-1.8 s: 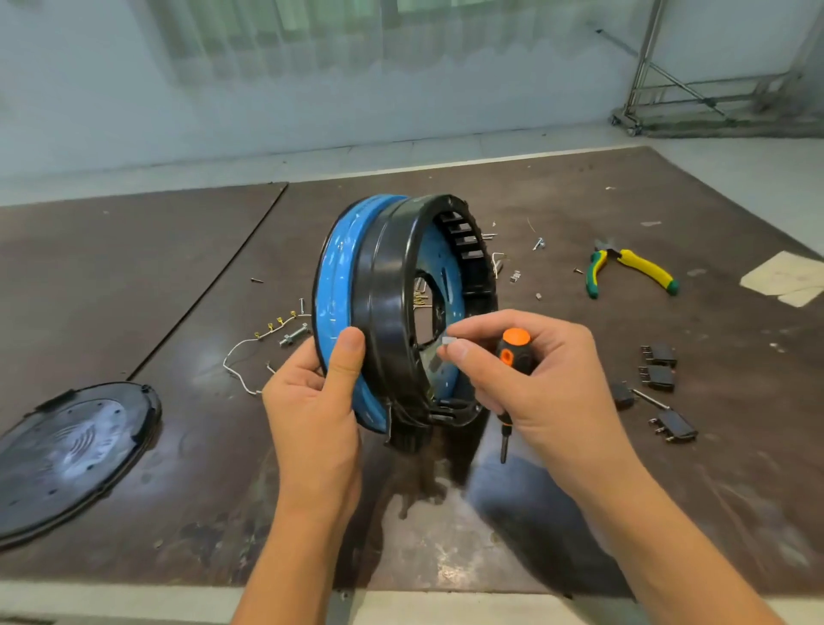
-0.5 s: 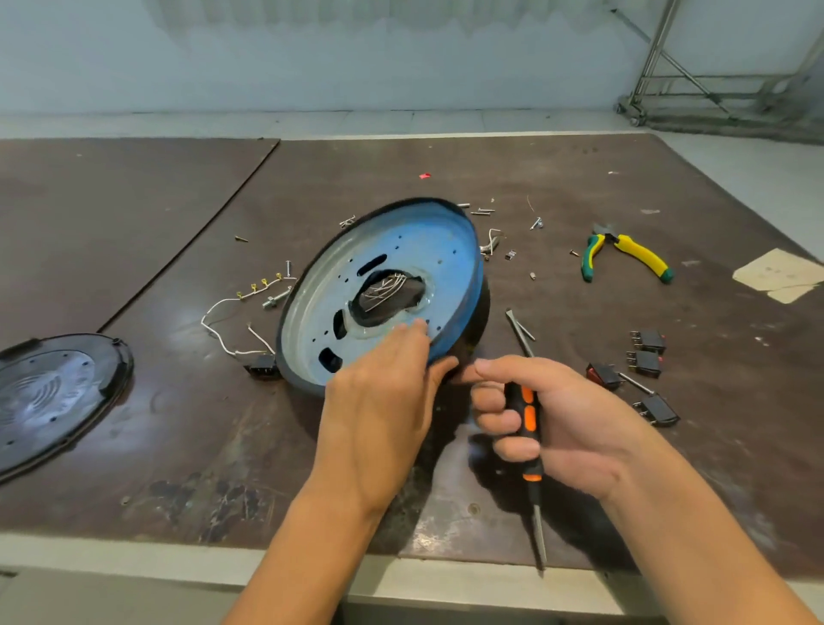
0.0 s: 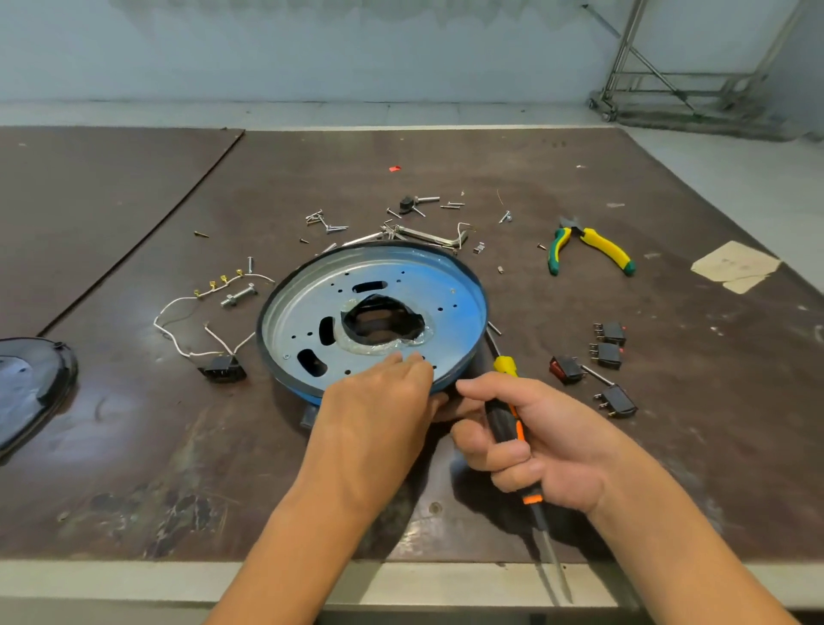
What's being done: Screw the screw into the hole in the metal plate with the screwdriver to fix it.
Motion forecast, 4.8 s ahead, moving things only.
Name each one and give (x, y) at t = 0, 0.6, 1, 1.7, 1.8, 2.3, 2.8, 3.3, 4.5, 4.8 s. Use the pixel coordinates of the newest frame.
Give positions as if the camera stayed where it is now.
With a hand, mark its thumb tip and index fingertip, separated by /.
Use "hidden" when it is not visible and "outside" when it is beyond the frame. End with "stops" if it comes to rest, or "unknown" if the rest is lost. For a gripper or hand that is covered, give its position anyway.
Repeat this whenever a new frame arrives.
black and orange screwdriver: (521, 464) (646, 352) (621, 356) (489, 350) (482, 351) (471, 346) (441, 357) (447, 351) (473, 333) (472, 328)
long silver screw: (597, 375) (598, 373) (591, 370) (423, 368) (425, 389) (414, 385) (410, 399) (403, 401) hidden hidden
left hand: (436, 401)/(417, 397) (433, 406)/(416, 389) (418, 431)/(414, 404) (462, 429)/(419, 361) (454, 430)/(412, 397) (447, 428)/(415, 411) (438, 427)/(415, 409) (439, 416)/(402, 418) (423, 379)/(421, 385) (425, 382)/(418, 392)
right hand: (453, 393)/(465, 431) (597, 374)/(621, 381) (588, 378)/(607, 378) (441, 369)/(432, 363) (431, 375)/(423, 360) (424, 364)/(420, 353) (395, 377)/(401, 357) (400, 392)/(423, 376) (418, 336)/(428, 363) (420, 335)/(430, 360)

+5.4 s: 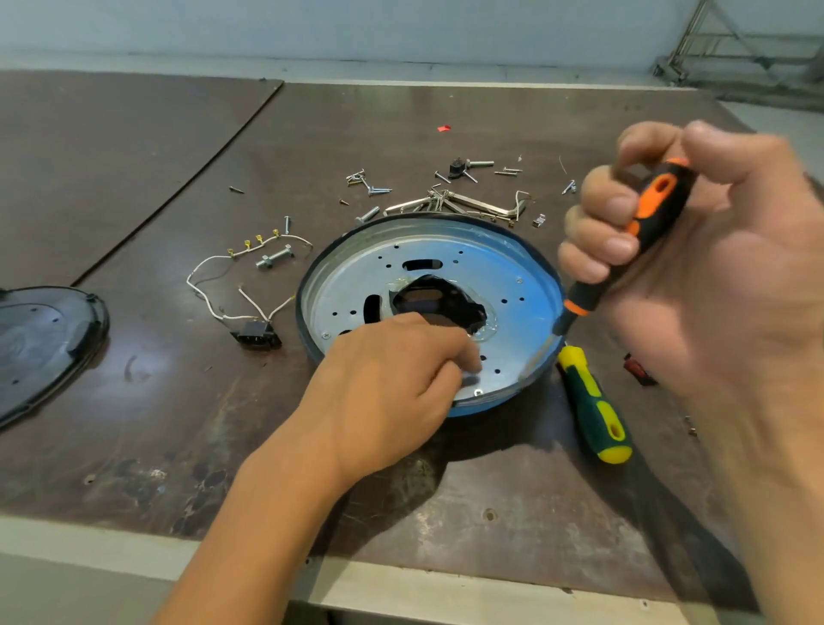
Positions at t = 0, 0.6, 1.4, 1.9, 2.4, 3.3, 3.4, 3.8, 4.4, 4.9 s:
black and orange screwdriver: (618, 258) (527, 297) (504, 303) (501, 309) (496, 302) (470, 317) (476, 321) (494, 297) (498, 297) (485, 304)
left hand: (450, 353)/(479, 361) (439, 369)/(476, 376) (425, 373)/(479, 374) (428, 374)/(476, 377) (429, 372)/(477, 378) (429, 371)/(468, 379) (430, 372)/(472, 378) stops
right hand: (660, 142)/(626, 164) (546, 207)/(517, 249) (505, 239)/(481, 225) (510, 216)/(494, 220) (538, 194)/(470, 222) (463, 258)/(436, 252) (455, 261)/(457, 248) (536, 213)/(466, 213) (515, 222)/(479, 226) (495, 231)/(452, 239)

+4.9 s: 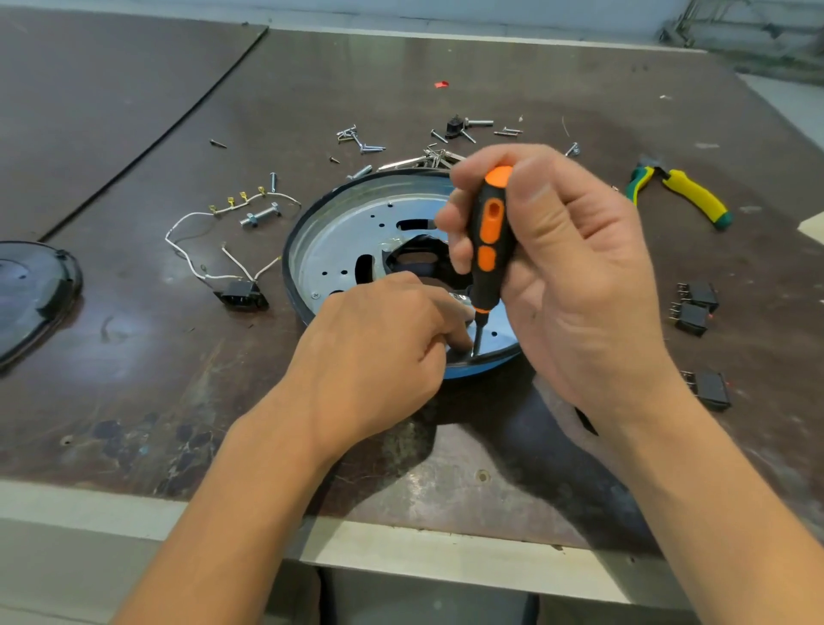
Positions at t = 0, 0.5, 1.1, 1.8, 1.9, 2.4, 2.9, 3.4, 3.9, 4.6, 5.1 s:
black and orange screwdriver: (489, 255) (491, 254) (509, 264) (508, 255) (513, 266) (513, 264) (516, 256) (517, 263) (522, 261) (518, 254) (512, 252)
right hand: (503, 173)/(455, 181) (507, 180)/(470, 176) (496, 186)/(532, 179) (545, 159)/(489, 182) (508, 190)/(514, 190) (510, 184)/(524, 178) (540, 157)/(514, 163) (543, 149)/(519, 159) (555, 146)/(524, 163) (543, 168)/(516, 174) (533, 164)/(498, 177)

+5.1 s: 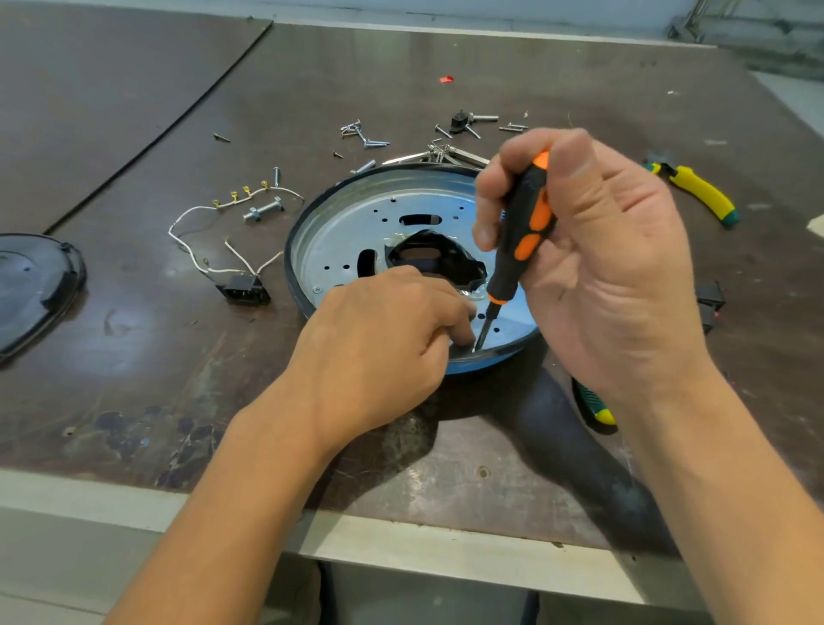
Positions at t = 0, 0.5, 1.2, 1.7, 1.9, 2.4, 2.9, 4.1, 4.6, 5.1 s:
round blue and black cooker base with metal plate: (413, 265) (412, 265) (414, 266) (416, 265) (415, 265) (416, 264) (417, 266) (417, 264) (432, 266) (393, 273)
black and orange screwdriver: (515, 245) (505, 246) (492, 256) (522, 247) (520, 245) (507, 257) (530, 258) (538, 249) (651, 258) (712, 257)
left hand: (432, 323)/(473, 337) (431, 320)/(471, 336) (433, 322)/(473, 336) (431, 323)/(474, 342) (430, 323)/(474, 341) (435, 323)/(477, 337) (432, 323)/(472, 339) (431, 321)/(474, 335) (501, 372)/(490, 355) (527, 334)/(472, 274)
right hand: (537, 155)/(502, 168) (518, 165)/(492, 171) (496, 178)/(461, 184) (594, 116)/(494, 157) (550, 156)/(490, 186) (521, 178)/(476, 189) (558, 164)/(519, 184) (584, 159)/(530, 178) (657, 157)/(675, 160) (655, 228)/(664, 216)

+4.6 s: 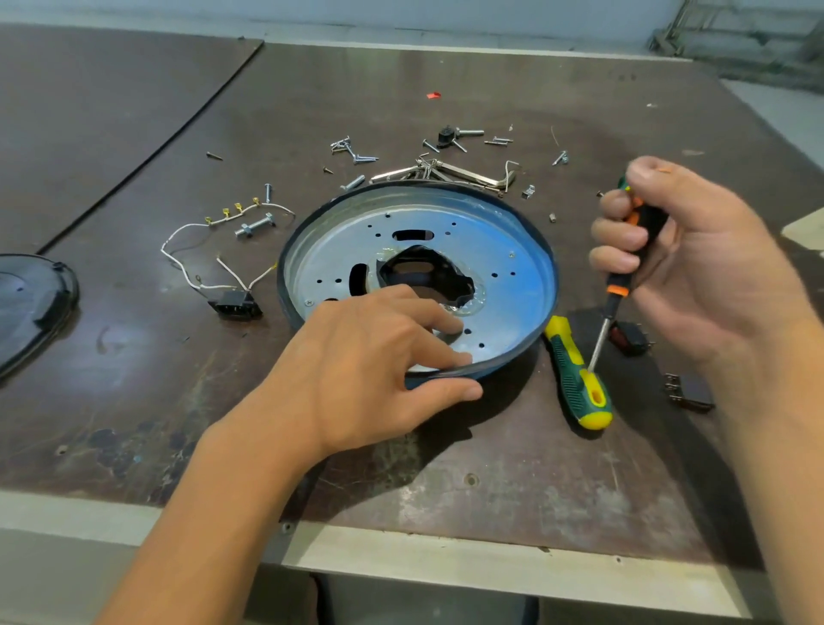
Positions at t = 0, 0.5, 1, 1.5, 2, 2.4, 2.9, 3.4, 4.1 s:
round blue and black cooker base with metal plate: (417, 280) (380, 288) (382, 292) (374, 290) (397, 298) (374, 305) (357, 308) (355, 311) (289, 188)
black and orange screwdriver: (626, 268) (685, 266) (669, 280) (610, 294) (590, 287) (568, 293) (568, 291) (589, 251) (563, 219)
left hand: (485, 381)/(476, 364) (508, 344)/(458, 286) (410, 411)/(501, 376) (508, 359)/(504, 294) (542, 359)/(465, 372) (477, 402)/(502, 358) (534, 355)/(506, 283) (511, 331)/(505, 290) (286, 168)/(290, 47)
right hand: (627, 173)/(644, 176) (631, 239)/(640, 227) (650, 300)/(627, 283) (586, 306)/(582, 289) (560, 295)/(565, 279) (557, 299)/(532, 278) (556, 298)/(531, 279) (581, 259)/(570, 233) (557, 224)/(571, 225)

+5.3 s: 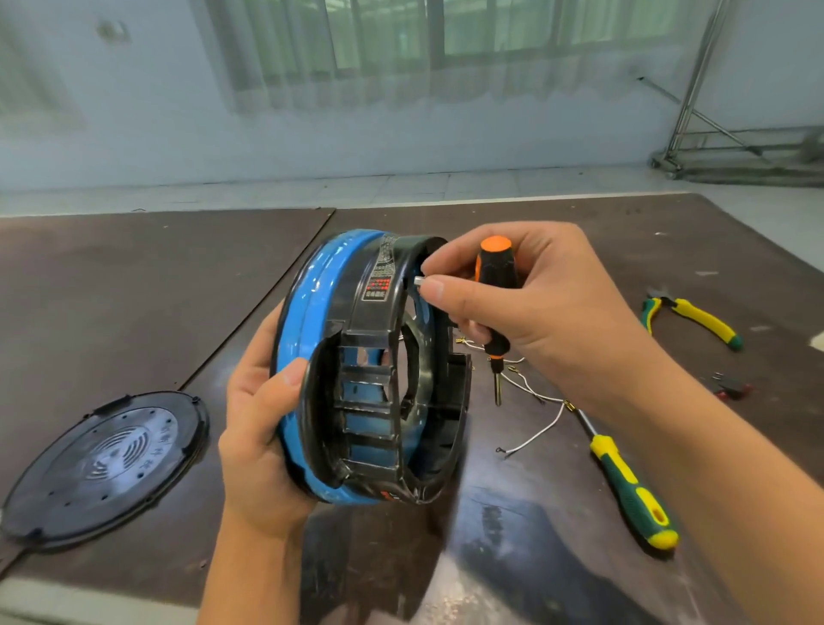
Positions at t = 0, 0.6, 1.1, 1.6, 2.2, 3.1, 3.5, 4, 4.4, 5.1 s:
round blue and black cooker base with metal plate: (371, 366) (406, 368) (427, 434) (419, 461) (399, 472) (404, 460) (411, 445) stops
black and orange screwdriver: (497, 307) (540, 369) (602, 496) (597, 528) (597, 564) (589, 379) (591, 365) (586, 433) (584, 421) (580, 417)
long silver screw: (590, 401) (590, 401) (590, 401) (590, 401) (590, 401) (578, 375) (574, 365) hidden hidden hidden
left hand: (312, 357)/(333, 295) (388, 370)/(390, 290) (521, 463)/(541, 382) (535, 504)/(551, 446) (514, 545)/(539, 490) (520, 537)/(540, 466) (518, 513)/(530, 469) (523, 520)/(535, 477) (522, 522)/(533, 478) (506, 520)/(534, 491)
right hand: (428, 290)/(432, 283) (484, 325)/(480, 338) (544, 433)/(552, 436) (539, 465)/(537, 439) (527, 469)/(508, 488) (580, 390)/(574, 379) (578, 372)/(581, 373) (533, 412)/(523, 422) (526, 400)/(528, 407) (529, 386)/(528, 386)

